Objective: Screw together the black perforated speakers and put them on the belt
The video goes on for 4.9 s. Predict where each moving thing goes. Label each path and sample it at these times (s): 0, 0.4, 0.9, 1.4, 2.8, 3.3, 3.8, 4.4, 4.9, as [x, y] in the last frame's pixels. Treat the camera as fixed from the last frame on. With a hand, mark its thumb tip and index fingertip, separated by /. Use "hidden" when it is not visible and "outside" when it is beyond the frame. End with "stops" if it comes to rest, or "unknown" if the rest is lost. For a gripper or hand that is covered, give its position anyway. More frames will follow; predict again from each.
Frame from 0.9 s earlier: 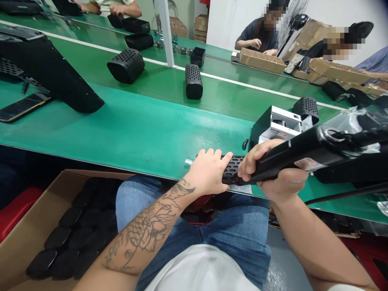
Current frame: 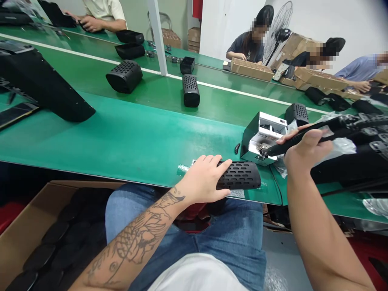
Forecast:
black electric screwdriver: [309, 135] [294, 142] [246, 162] [229, 164] [324, 148] hidden hidden outside [328, 175]
black perforated speaker: [229, 175] [225, 176] [214, 178] [213, 178] [236, 99] [242, 103] stops
black perforated speaker: [191, 91] [191, 91] [191, 91] [191, 91] [191, 91] [214, 82] [206, 95] [219, 175] [219, 176]
left hand: [227, 192]/[229, 162] [206, 195]/[202, 157] [208, 195]/[203, 160] [209, 199]/[205, 162] [234, 115]/[221, 102] [219, 100]/[201, 91] [198, 112]/[182, 101] [194, 190]/[198, 159] [194, 192]/[200, 160]

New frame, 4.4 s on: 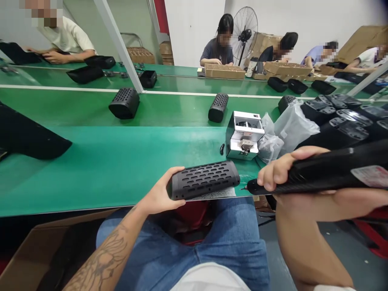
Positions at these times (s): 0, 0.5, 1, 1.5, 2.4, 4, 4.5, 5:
black electric screwdriver: [327, 171] [282, 163] [265, 164] [283, 132] [258, 164] [273, 122] [249, 139] [195, 176]
black perforated speaker: [204, 180] [208, 180] stops
left hand: [185, 200]/[184, 168] [185, 202]/[185, 168] [187, 204]/[185, 169] [188, 203]/[183, 169] [191, 202]/[182, 170] [194, 202]/[183, 170] stops
right hand: outside/[301, 157] [305, 170]/[261, 157] [293, 178]/[250, 163] [326, 123]/[277, 122] [311, 150]/[254, 143] [305, 108]/[271, 115] unknown

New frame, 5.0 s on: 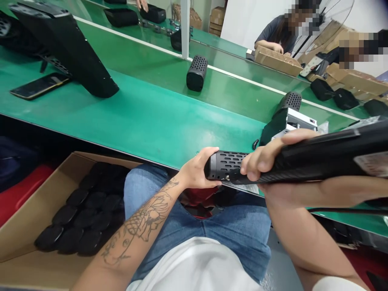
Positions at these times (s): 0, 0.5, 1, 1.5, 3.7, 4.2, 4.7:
black electric screwdriver: [324, 157] [289, 151] [275, 149] [378, 128] hidden hidden [384, 182]
left hand: [221, 184]/[220, 149] [221, 184]/[221, 151] [222, 185]/[220, 151] [228, 222]/[228, 201] [262, 170]/[262, 172] [257, 170]/[257, 173] [258, 168]/[264, 166]

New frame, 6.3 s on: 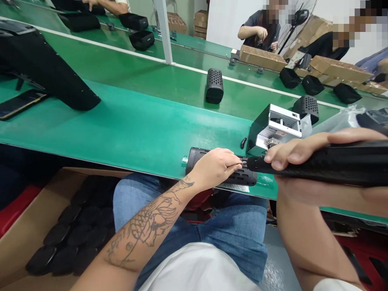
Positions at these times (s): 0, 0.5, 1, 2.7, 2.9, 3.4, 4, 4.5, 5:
black electric screwdriver: [330, 162] [323, 169] [315, 176] [333, 126] [324, 133] [322, 135] [257, 169] [221, 161] [213, 162]
black perforated speaker: [222, 167] [222, 168] [219, 169] [219, 165] [221, 166] [222, 168] [214, 171] [208, 170] [206, 170]
left hand: [241, 166]/[241, 168] [242, 167]/[242, 170] [218, 159]/[236, 139] [207, 165]/[218, 146] [195, 176]/[199, 139] [202, 183]/[199, 150] [203, 186]/[199, 151] stops

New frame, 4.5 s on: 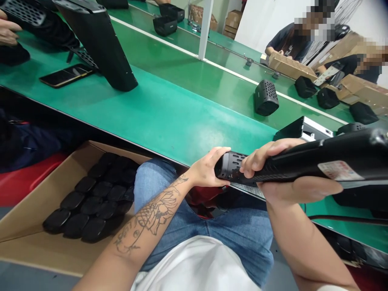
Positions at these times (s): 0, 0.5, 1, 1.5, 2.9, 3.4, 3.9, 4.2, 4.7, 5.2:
black electric screwdriver: [318, 161] [301, 161] outside [371, 149] hidden hidden hidden outside [387, 194] [383, 196]
black perforated speaker: [242, 169] [240, 169] [257, 169] [249, 128] [264, 94] stops
black perforated speaker: [266, 98] [266, 98] [266, 98] [266, 98] [281, 96] [273, 123] [264, 171] [261, 172] stops
left hand: [228, 185]/[232, 151] [229, 185]/[232, 151] [224, 184]/[237, 152] [222, 144]/[218, 121] [287, 105]/[272, 95] [235, 140]/[233, 113] [218, 178]/[236, 156] [218, 180]/[237, 157] stops
right hand: [349, 190]/[275, 155] [306, 190]/[258, 158] outside outside/[357, 142] unknown

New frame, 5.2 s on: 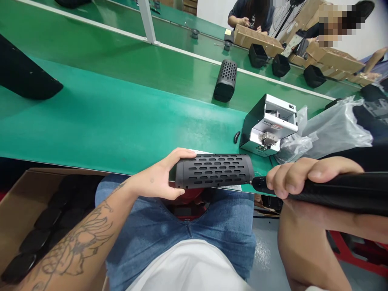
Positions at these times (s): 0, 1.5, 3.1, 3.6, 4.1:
black electric screwdriver: [330, 190] [352, 155] hidden [322, 126] [298, 206]
left hand: [180, 190]/[196, 156] [189, 187]/[191, 151] [192, 187]/[192, 154] stops
right hand: outside/[315, 179] outside/[378, 124] unknown

